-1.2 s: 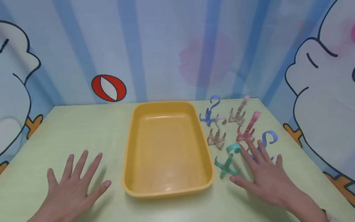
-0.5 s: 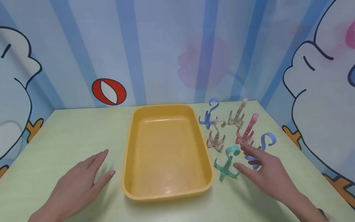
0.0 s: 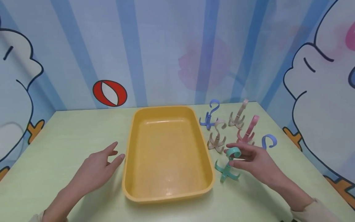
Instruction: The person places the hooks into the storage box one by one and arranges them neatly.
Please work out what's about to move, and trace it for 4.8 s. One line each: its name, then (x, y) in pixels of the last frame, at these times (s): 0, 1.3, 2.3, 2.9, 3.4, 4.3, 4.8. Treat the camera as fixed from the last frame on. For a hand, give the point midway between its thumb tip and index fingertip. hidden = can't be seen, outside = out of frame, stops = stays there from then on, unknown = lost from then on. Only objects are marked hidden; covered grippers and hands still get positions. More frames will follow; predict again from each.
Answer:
teal plastic hook: (228, 166) (229, 155) (204, 133) (186, 124) (176, 122) (169, 124) (166, 123)
left hand: (126, 147) (133, 148) stops
right hand: (223, 149) (225, 137) (202, 117) (184, 109) (173, 108) (166, 110) (163, 110)

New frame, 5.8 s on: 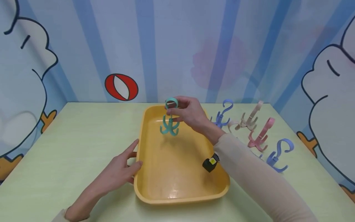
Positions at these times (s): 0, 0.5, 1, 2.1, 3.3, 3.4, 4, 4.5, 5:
teal plastic hook: (170, 121) (168, 121) (165, 119) (161, 120) stops
right hand: (167, 108) (164, 108) (161, 107) (158, 108) (159, 108) (160, 107) (166, 102) (173, 102) (187, 105)

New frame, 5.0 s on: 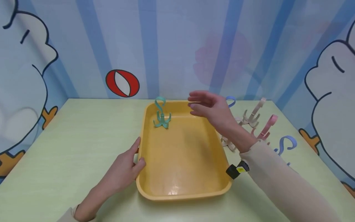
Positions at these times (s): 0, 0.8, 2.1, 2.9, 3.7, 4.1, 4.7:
right hand: (189, 102) (210, 113) (241, 126) (258, 140) (280, 150) (287, 147) (273, 143)

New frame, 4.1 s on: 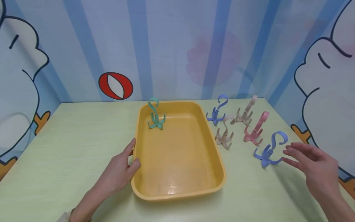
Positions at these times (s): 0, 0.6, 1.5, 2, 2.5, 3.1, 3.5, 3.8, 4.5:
blue plastic hook: (270, 152) (269, 152) (267, 150) (261, 148) (255, 146) (244, 143) (226, 138) (219, 133) (207, 127)
right hand: (279, 142) (265, 139) (261, 134) (258, 132) (253, 130) (242, 124) (226, 118) (217, 114) (204, 109)

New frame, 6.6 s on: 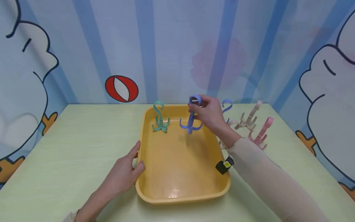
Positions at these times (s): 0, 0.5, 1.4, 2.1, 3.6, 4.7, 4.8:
right hand: (187, 104) (185, 104) (183, 104) (183, 106) (191, 97) (205, 105) (206, 105)

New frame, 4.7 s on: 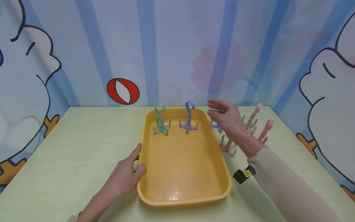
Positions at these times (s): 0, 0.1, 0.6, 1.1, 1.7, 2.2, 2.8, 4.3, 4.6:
beige plastic hook: (229, 144) (229, 144) (229, 144) (229, 144) (229, 144) (229, 144) (231, 140) (233, 139) (232, 135)
right hand: (206, 107) (207, 107) (214, 109) (223, 108) (229, 109) (231, 114) (225, 123) (225, 121) (224, 117)

